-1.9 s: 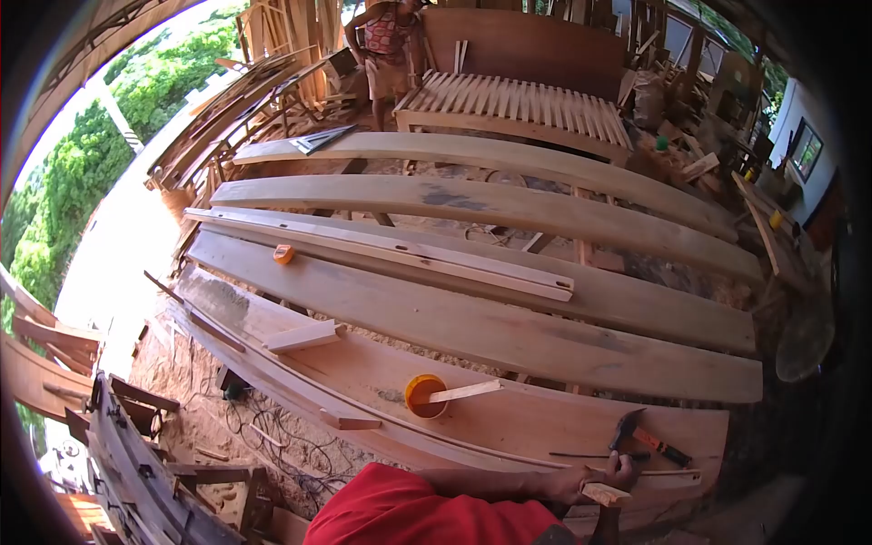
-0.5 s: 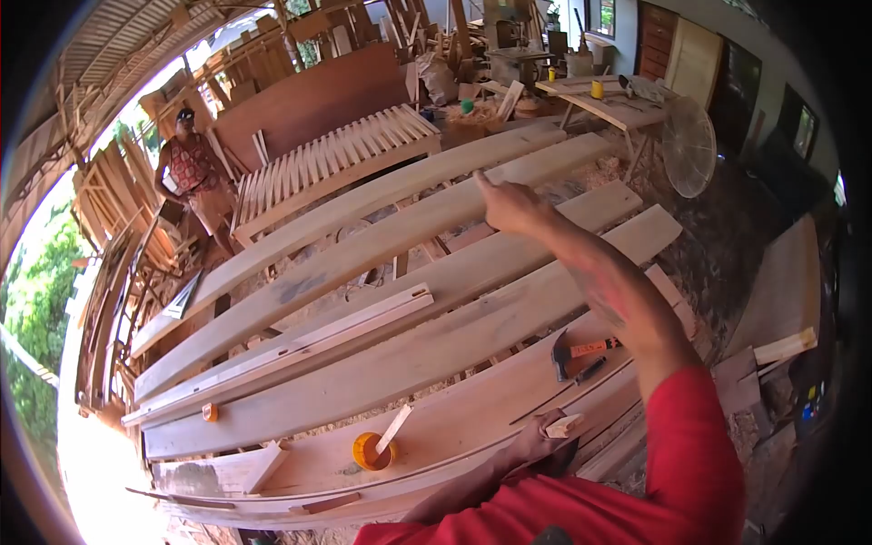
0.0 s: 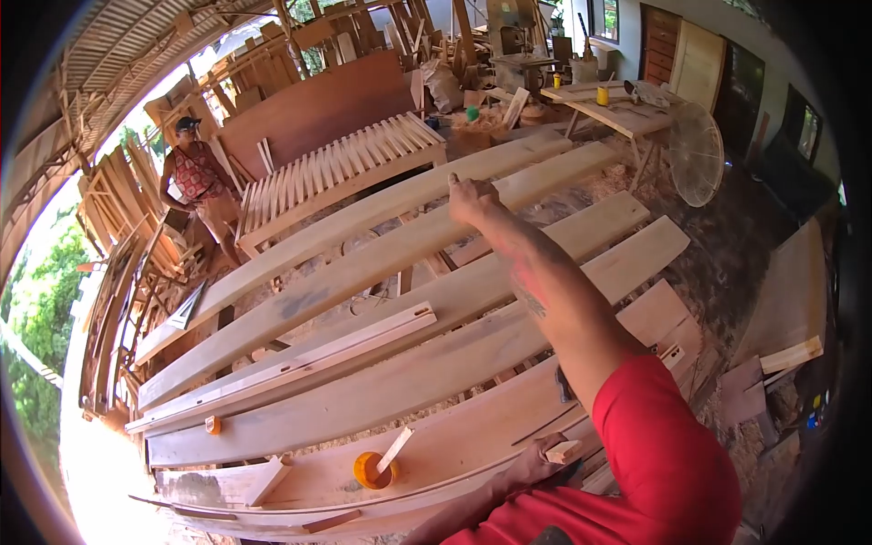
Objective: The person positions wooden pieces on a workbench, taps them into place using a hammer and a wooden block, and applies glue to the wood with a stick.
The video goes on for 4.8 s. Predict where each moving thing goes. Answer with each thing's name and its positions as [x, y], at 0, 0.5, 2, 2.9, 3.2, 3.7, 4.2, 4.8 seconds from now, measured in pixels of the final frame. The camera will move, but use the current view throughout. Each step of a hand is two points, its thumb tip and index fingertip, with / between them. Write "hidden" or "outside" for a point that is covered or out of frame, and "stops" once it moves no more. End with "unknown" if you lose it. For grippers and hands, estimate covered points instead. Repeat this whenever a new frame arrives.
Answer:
short pale wooden block: [564, 451] [573, 448] [579, 443] stops
right hand: [460, 202]/[457, 174] [540, 379]/[540, 368] [576, 402]/[578, 398] stops

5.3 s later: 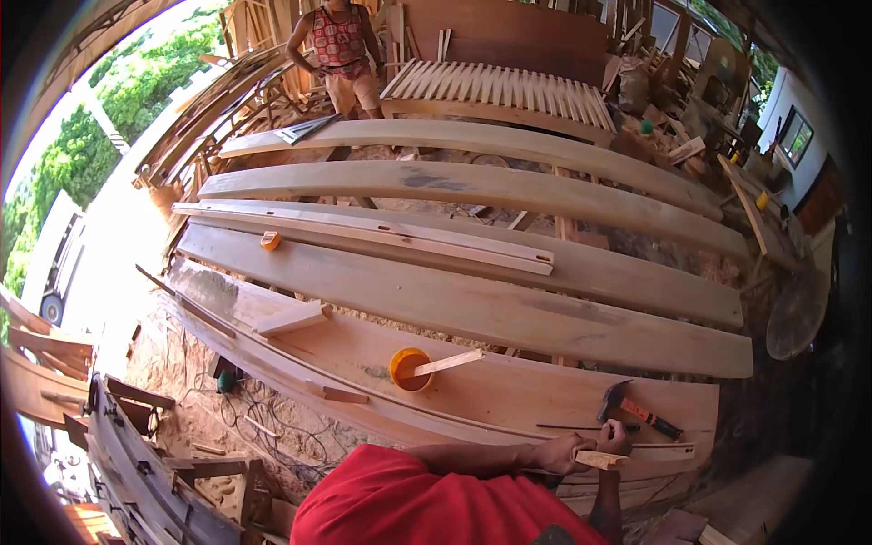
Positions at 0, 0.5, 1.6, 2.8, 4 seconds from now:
claw hammer with orange and black handle: [638, 411] [638, 411] [638, 411] [638, 411] [665, 432]
right hand: [607, 424]/[609, 423] [606, 425]/[608, 423] [608, 425]/[609, 424] [607, 425]/[609, 422] [657, 439]/[665, 437]

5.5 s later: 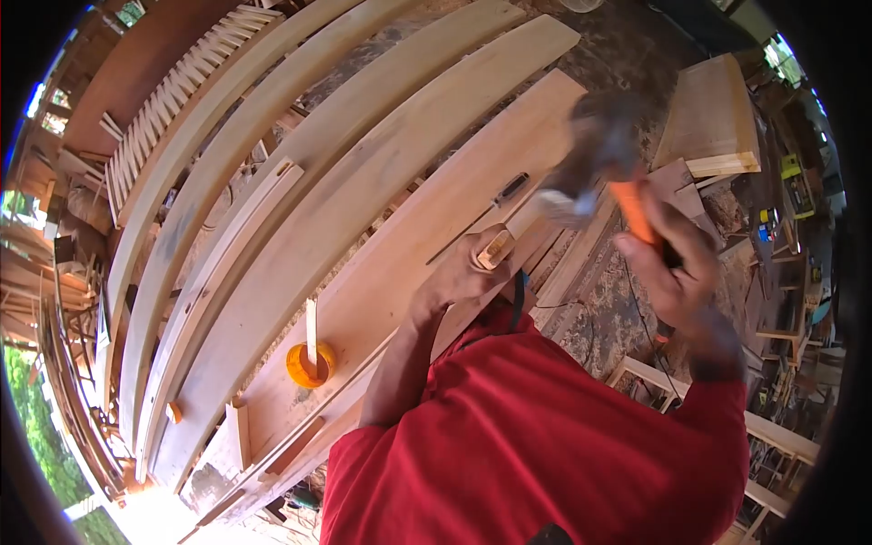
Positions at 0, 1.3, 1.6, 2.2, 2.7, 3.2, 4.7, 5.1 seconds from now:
claw hammer with orange and black handle: [629, 204] [440, 196] stops
short pale wooden block: [496, 249] [481, 264] stops
left hand: [507, 271]/[503, 260] [480, 280]/[473, 260] [455, 280]/[454, 257] [270, 208]/[252, 207] [237, 201]/[226, 204] [271, 199]/[277, 206] [345, 228]/[336, 225] [330, 216]/[314, 214]
right hand: [613, 247]/[615, 199] [450, 208]/[427, 205] [438, 145]/[429, 140] [405, 58]/[411, 35] [274, 76]/[271, 54] [317, 76]/[317, 55] [437, 117]/[440, 100] [418, 118]/[421, 101]

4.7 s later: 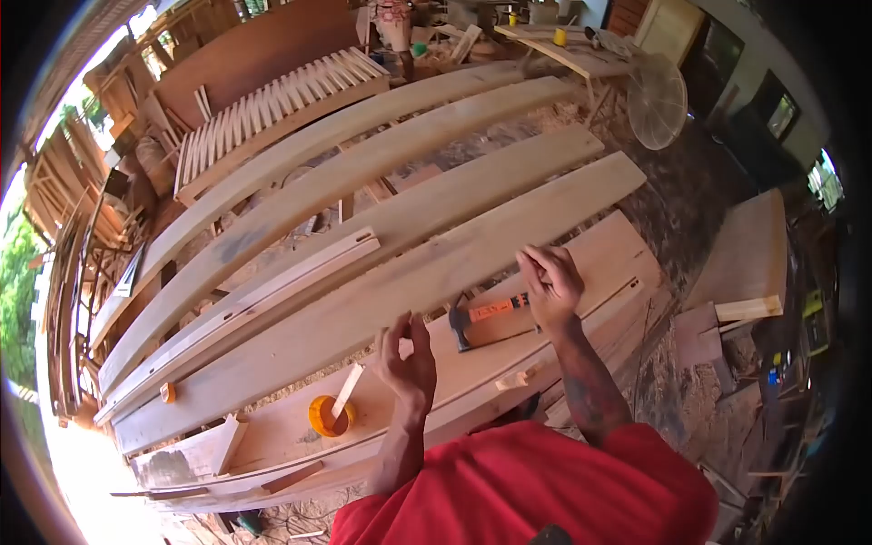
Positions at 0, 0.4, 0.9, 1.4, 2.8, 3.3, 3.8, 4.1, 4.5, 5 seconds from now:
left hand: [420, 321]/[415, 316] [415, 309]/[404, 303] [454, 365]/[446, 362] [443, 387]/[440, 387] stops
right hand: [521, 257]/[528, 246] [507, 255]/[515, 244] [530, 95]/[579, 68] [475, 55]/[509, 30] [526, 318]/[539, 292] [531, 309]/[540, 291] stops

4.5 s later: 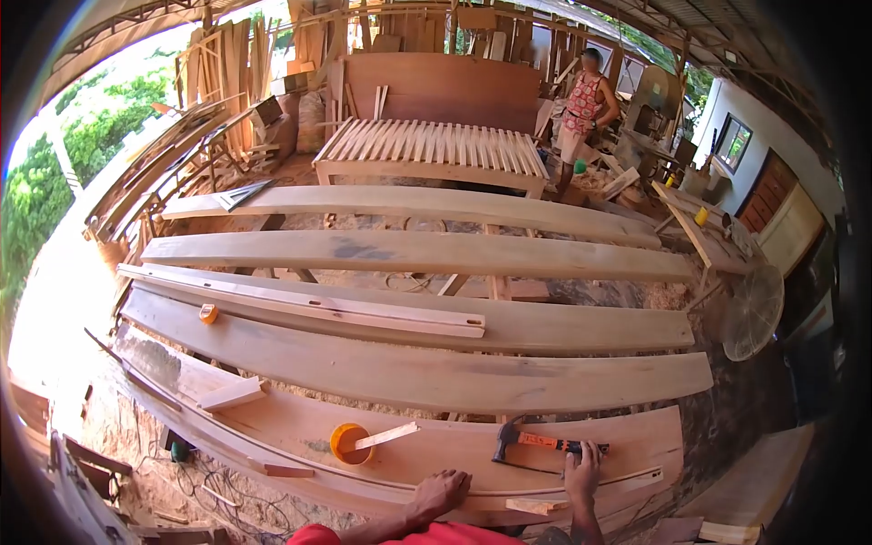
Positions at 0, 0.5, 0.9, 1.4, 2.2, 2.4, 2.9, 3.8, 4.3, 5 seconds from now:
left hand: [469, 480]/[462, 480] [470, 478]/[463, 478] [469, 478]/[462, 480] [468, 480]/[460, 482] [468, 481]/[460, 483] [469, 480]/[460, 482] [468, 479]/[460, 481] [609, 288]/[590, 255] [587, 237]/[587, 213] [579, 229]/[577, 207]

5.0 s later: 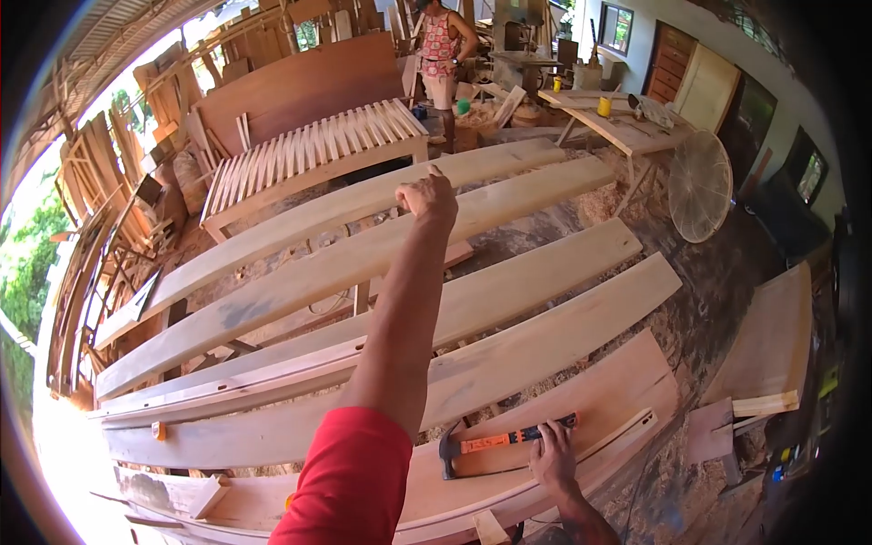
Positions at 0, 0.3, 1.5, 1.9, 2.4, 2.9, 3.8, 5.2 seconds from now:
left hand: [438, 192]/[427, 167] [318, 222]/[310, 216] [276, 257]/[270, 252] [212, 354]/[203, 341] [408, 532]/[402, 514] [394, 518]/[392, 521] stops

